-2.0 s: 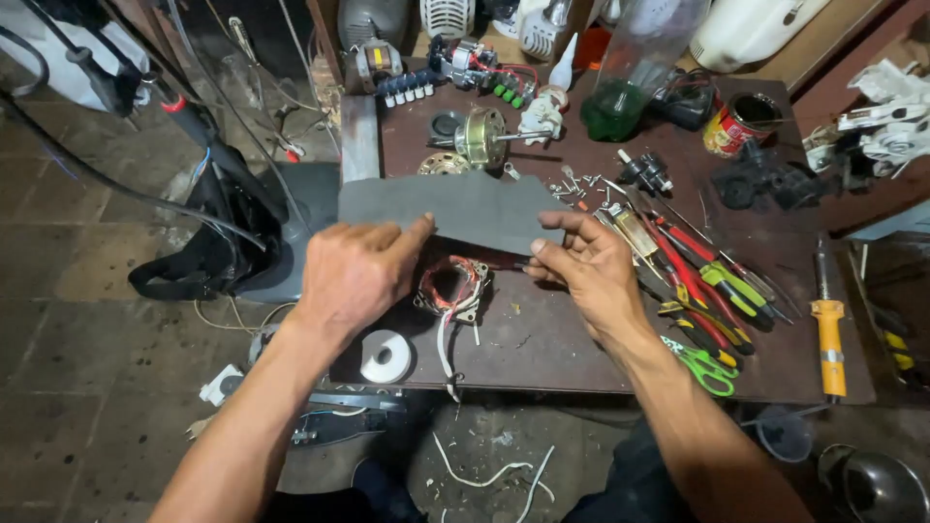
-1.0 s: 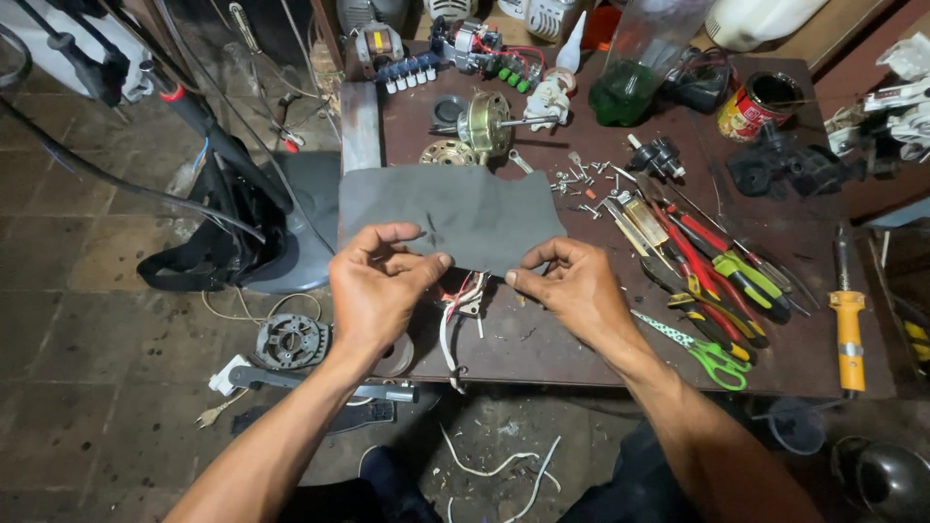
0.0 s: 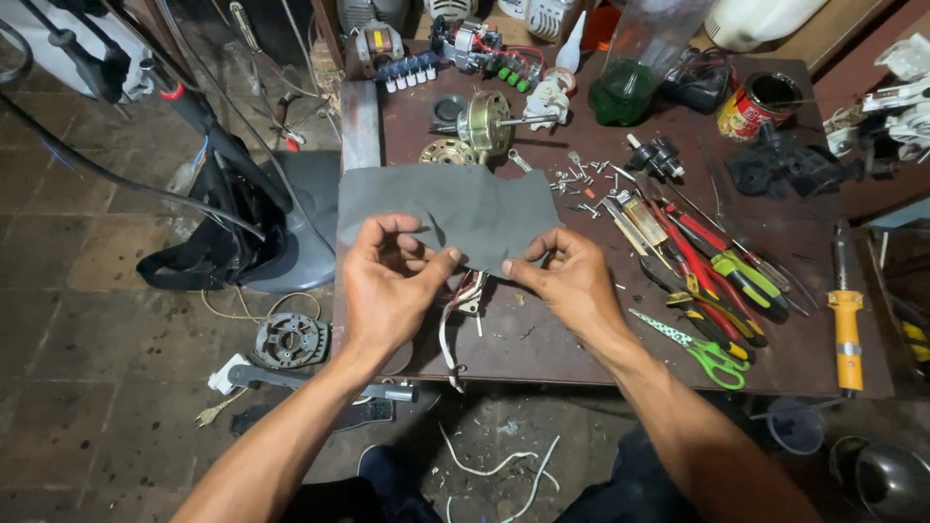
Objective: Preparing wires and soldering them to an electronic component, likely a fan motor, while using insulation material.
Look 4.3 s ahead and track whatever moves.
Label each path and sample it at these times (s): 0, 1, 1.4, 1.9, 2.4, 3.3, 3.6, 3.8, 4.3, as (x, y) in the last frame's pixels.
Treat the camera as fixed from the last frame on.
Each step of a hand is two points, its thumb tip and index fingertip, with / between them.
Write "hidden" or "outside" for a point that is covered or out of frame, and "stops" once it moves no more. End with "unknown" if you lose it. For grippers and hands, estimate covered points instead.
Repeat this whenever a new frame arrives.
left hand: (454, 254)/(418, 226) (458, 264)/(423, 224) (452, 262)/(427, 222) (438, 256)/(422, 222) (463, 265)/(435, 230) (460, 255)/(432, 225) (447, 235)/(429, 223) (439, 225)/(434, 212) (383, 204)/(403, 210)
right hand: (507, 273)/(529, 262) (500, 274)/(529, 245) (497, 281)/(519, 249) (511, 309)/(521, 288) (494, 299)/(496, 279) (494, 286)/(494, 274) (498, 285)/(501, 261) (507, 272)/(504, 260) (539, 229)/(543, 222)

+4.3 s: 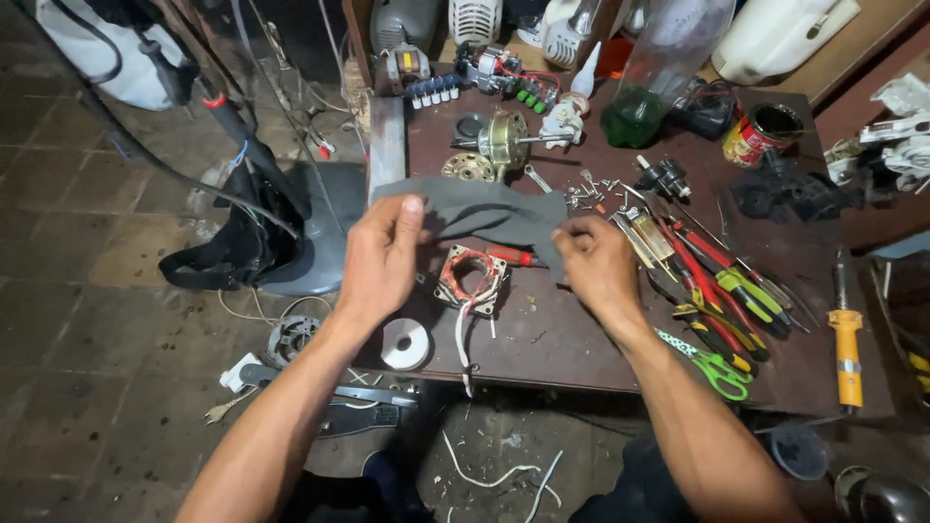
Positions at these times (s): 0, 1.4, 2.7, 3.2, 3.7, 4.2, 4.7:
gray insulation sheet: (472, 212) (509, 209) (485, 227) (496, 227) (492, 236) stops
left hand: (416, 204)/(431, 212) (491, 237)/(497, 185) (450, 210)/(461, 196) (479, 224)/(448, 220) (486, 262)/(452, 225) (482, 273)/(448, 230) (481, 271)/(448, 229)
right hand: (554, 237)/(557, 231) (541, 244)/(546, 205) (495, 266)/(517, 229) (536, 234)/(537, 234) (517, 271)/(544, 250) (516, 281)/(556, 252) (518, 280)/(577, 244)

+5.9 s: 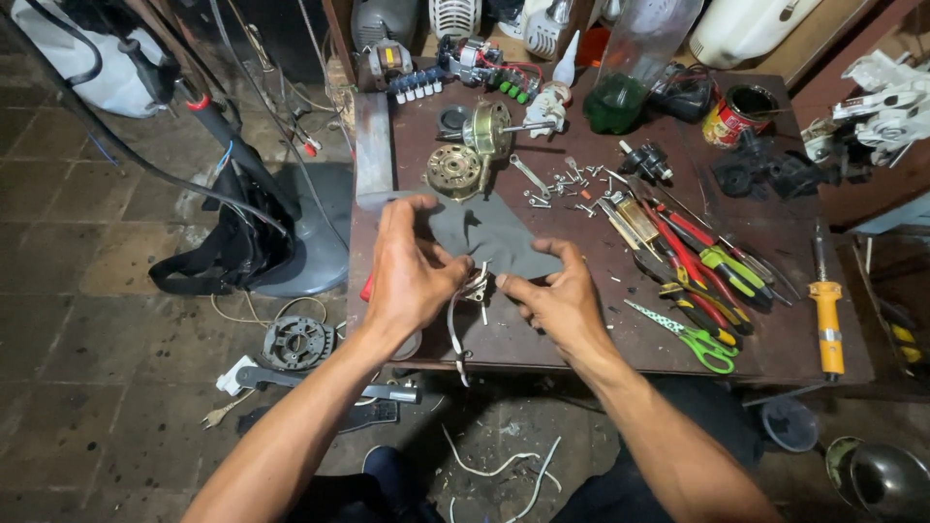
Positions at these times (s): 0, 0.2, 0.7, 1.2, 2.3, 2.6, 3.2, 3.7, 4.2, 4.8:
white spool of solder wire: (407, 343) (407, 343) (407, 343) (394, 335) (480, 381) (495, 382) (430, 343) (410, 317) (404, 308) (412, 293)
yellow-handled soldering iron: (825, 298) (825, 298) (825, 298) (825, 298) (825, 298) (825, 298) (827, 294) (765, 236) (591, 319) (584, 318)
left hand: (467, 265)/(435, 207) (467, 243)/(420, 203) (448, 254)/(393, 204) (413, 382)/(389, 288) (511, 433)/(485, 338) (497, 395)/(494, 357) (411, 349)/(383, 316) (394, 324)/(374, 294) (418, 322)/(408, 287) (433, 314)/(423, 282)
right hand: (501, 280)/(538, 249) (532, 253)/(536, 260) (516, 291)/(538, 263) (647, 305)/(649, 299) (501, 363)/(485, 352) (531, 337)/(517, 342) (816, 310)/(853, 314) (771, 273)/(766, 248) (608, 337)/(591, 343) (593, 346)/(597, 329)

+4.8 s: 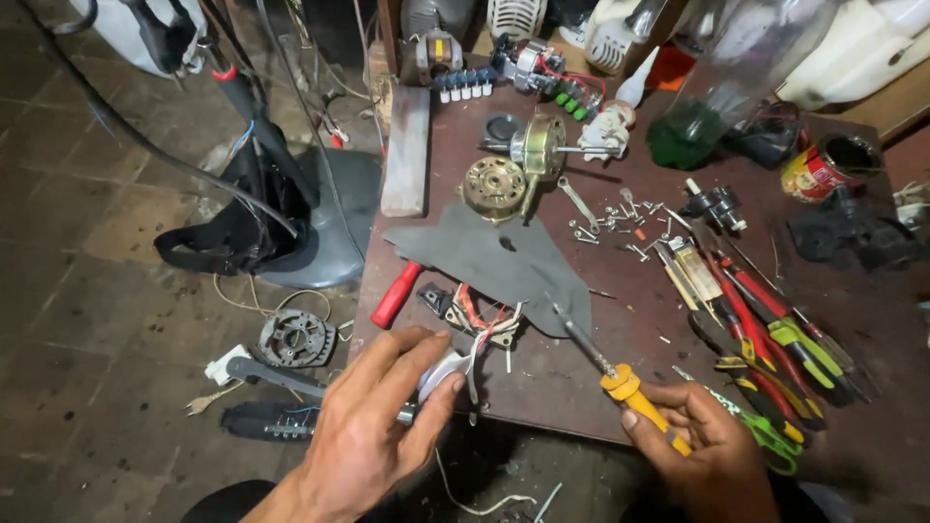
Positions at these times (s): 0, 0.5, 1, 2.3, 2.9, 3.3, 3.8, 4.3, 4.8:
white spool of solder wire: (440, 378) (455, 373) (464, 370) stops
left hand: (455, 381)/(448, 338) (467, 373)/(462, 338) (475, 371)/(473, 336) stops

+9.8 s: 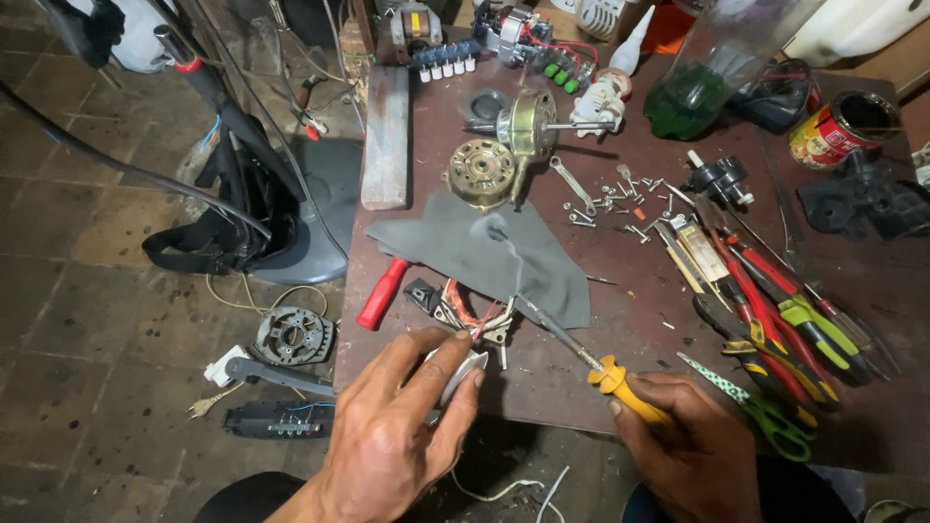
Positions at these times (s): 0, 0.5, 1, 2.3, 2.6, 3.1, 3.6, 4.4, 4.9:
white spool of solder wire: (459, 376) (461, 376) (461, 375) (460, 372) (461, 370) (463, 371) (466, 371) (441, 368) (451, 340)
left hand: (475, 372)/(468, 337) (476, 372)/(473, 336) (478, 370)/(474, 331) (477, 367)/(474, 332) (480, 366)/(476, 328) (480, 366)/(476, 331) (483, 365)/(482, 326) (456, 359)/(450, 330) (464, 326)/(464, 302)
right hand: (617, 411)/(629, 386) (616, 410)/(628, 387) (615, 411)/(628, 386) (617, 410)/(628, 387) (619, 413)/(631, 384) (621, 411)/(631, 381) (624, 411)/(634, 383) (628, 405)/(642, 387) (640, 402)/(647, 389)

